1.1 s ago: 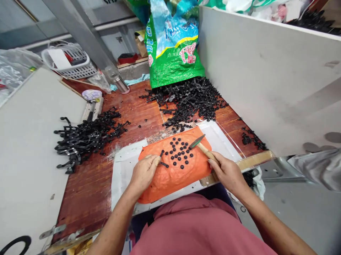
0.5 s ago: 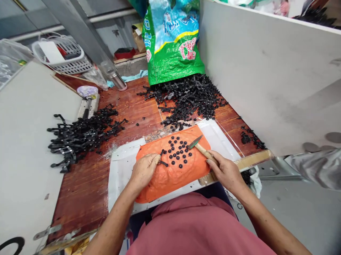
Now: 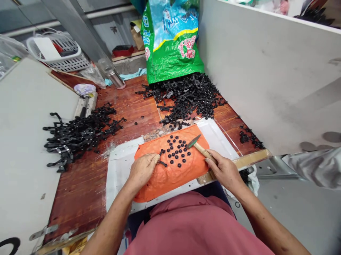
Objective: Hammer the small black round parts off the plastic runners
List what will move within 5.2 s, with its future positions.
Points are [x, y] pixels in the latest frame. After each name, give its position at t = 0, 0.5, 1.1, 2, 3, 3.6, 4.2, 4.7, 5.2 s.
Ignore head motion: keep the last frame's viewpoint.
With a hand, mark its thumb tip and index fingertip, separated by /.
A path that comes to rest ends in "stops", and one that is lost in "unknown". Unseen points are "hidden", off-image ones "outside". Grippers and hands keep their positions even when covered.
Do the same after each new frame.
small hammer with wooden handle: [202, 151] [174, 146] [173, 151] [202, 153] [202, 153] [182, 146] [183, 139] [164, 165] [175, 156]
black plastic runner: [161, 161] [162, 162] [162, 162] [156, 154] [162, 151] [162, 151] [156, 158] [160, 171] [171, 175]
left hand: [159, 155]/[157, 166] [159, 156]/[157, 166] [159, 156]/[159, 166] [155, 152]/[157, 158] [161, 150]/[160, 156] [161, 151]/[161, 155] [160, 148]/[160, 154] [160, 153]/[161, 157] [164, 179]/[172, 164]
right hand: [207, 159]/[204, 151] [184, 154]/[176, 142] [185, 157]/[175, 146] [209, 161]/[204, 150] [208, 161]/[204, 149] [192, 156]/[185, 142] [188, 150]/[183, 140] [166, 179]/[165, 175] [174, 170]/[173, 171]

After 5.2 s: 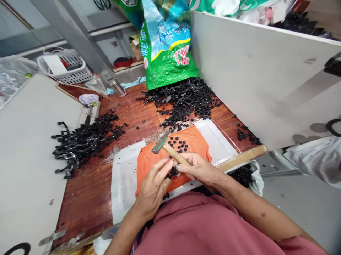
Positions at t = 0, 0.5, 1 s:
black plastic runner: [173, 172] [175, 172] [173, 180]
left hand: [166, 177]/[173, 162] [170, 173]/[175, 166] [175, 182]/[176, 169]

